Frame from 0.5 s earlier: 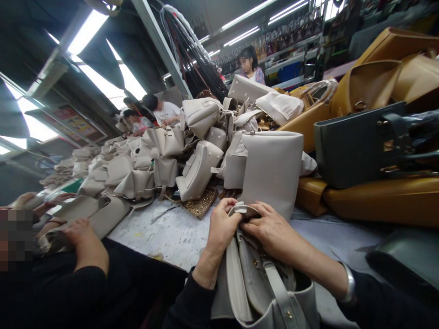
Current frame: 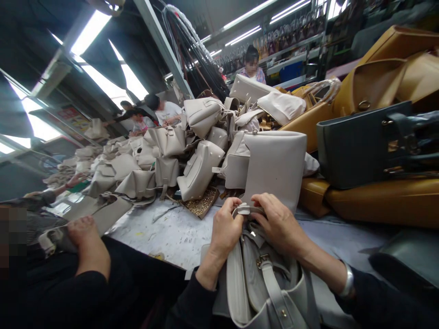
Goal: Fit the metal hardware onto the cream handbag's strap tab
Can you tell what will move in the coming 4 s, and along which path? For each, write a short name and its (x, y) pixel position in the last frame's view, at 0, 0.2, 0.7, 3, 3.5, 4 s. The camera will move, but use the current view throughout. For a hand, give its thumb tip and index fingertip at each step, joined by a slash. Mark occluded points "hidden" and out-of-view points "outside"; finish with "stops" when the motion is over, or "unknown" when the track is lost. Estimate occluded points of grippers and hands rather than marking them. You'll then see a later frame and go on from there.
right hand: (254, 212)/(250, 207) (252, 210)/(243, 205) (250, 207)/(247, 209) (215, 200)/(210, 204) unknown

